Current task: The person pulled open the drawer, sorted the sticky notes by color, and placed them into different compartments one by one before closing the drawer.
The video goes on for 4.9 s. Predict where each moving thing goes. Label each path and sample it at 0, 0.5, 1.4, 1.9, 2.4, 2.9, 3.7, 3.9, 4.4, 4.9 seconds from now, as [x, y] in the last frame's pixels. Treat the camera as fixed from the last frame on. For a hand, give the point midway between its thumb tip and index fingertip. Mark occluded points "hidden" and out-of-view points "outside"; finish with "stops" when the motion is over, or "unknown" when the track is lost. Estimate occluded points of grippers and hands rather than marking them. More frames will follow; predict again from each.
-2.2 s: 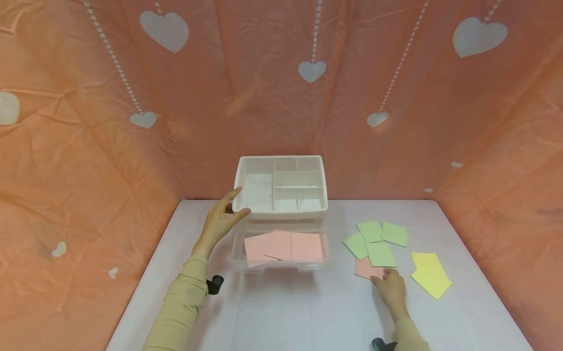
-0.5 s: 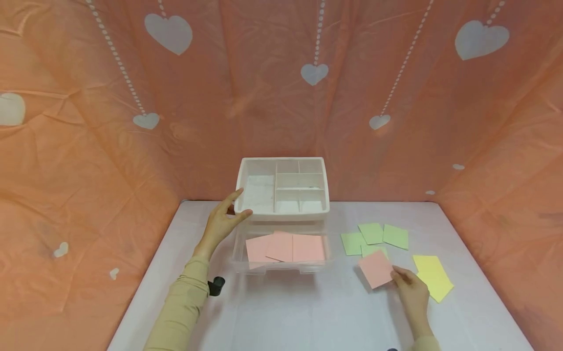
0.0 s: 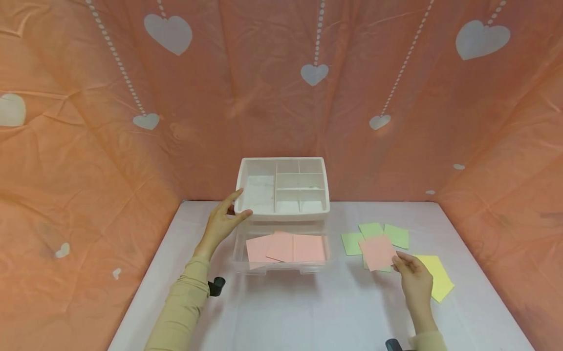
pink sticky note pad: [378, 253] [364, 230] [304, 225] [284, 241] [282, 247] stops
right hand: [392, 255] [378, 233] [319, 217] [292, 226] [289, 230] [288, 231] [297, 268] [289, 278] [281, 278] [279, 266]

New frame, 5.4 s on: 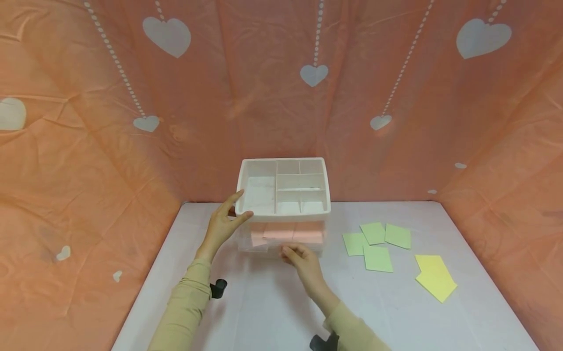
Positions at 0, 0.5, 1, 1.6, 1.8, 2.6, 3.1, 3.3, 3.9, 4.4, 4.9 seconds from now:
clear plastic middle drawer: hidden [283, 241] [283, 241] [283, 241] [283, 241] [284, 240] [284, 244] [284, 247] [284, 254] [284, 258] [283, 260]
right hand: [278, 248] [279, 238] [279, 233] [279, 241] [280, 246] [284, 243] [286, 245] [287, 249] [288, 260] [288, 268] [286, 275]

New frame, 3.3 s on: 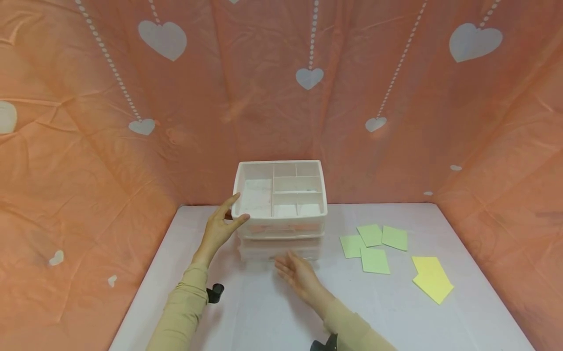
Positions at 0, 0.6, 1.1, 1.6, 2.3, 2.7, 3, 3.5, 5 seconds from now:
clear plastic middle drawer: [281, 250] [281, 257] [281, 261] stops
right hand: [285, 252] [286, 263] [285, 271] [283, 278] [277, 281] [280, 268] [307, 243] [349, 233] [377, 265]

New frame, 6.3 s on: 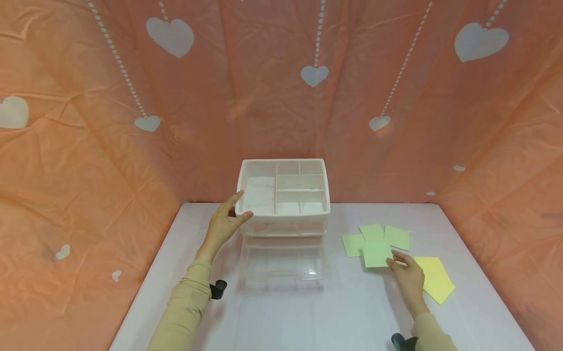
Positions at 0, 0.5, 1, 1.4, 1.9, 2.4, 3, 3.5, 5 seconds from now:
green sticky note pad: [377, 253] [373, 240] [358, 231] [336, 226] [298, 234] [278, 242] [268, 253] [265, 254] [264, 257]
right hand: [387, 256] [384, 243] [369, 233] [347, 228] [310, 232] [289, 236] [278, 248] [278, 248] [306, 228]

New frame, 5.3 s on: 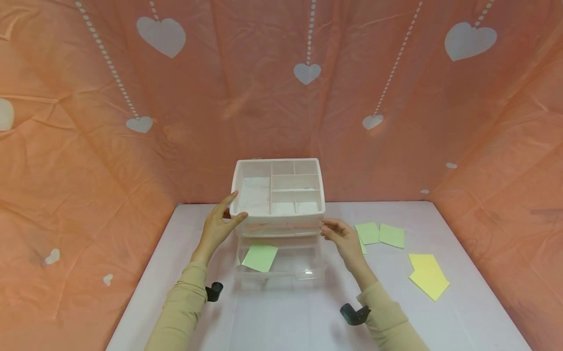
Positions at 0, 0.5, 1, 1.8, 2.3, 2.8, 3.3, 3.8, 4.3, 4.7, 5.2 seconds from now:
green sticky note pad: [362, 248] [362, 248] [362, 248] [352, 243] [352, 243] [352, 243] [352, 244] [352, 245] [355, 237] [354, 235] [342, 235]
right hand: [319, 225] [343, 226] [355, 235] [360, 249] [359, 251] [357, 251] [361, 250] [362, 250] [366, 243] [366, 238] [355, 234]

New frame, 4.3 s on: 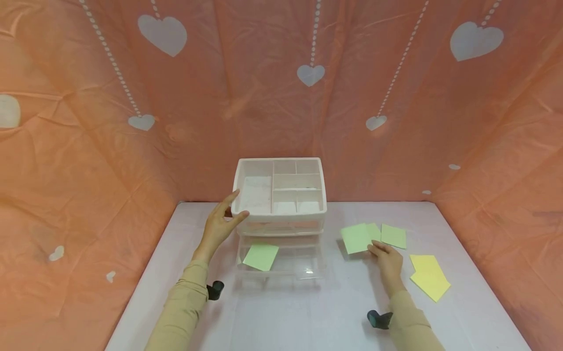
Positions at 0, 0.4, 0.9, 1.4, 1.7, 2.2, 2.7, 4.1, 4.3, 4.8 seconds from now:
green sticky note pad: [356, 238] [356, 236] [344, 235] [320, 237] [306, 241] [290, 249] [282, 249] [280, 257] stops
right hand: [368, 244] [367, 239] [357, 235] [333, 233] [320, 235] [301, 240] [293, 239] [288, 243] [289, 242] [313, 236]

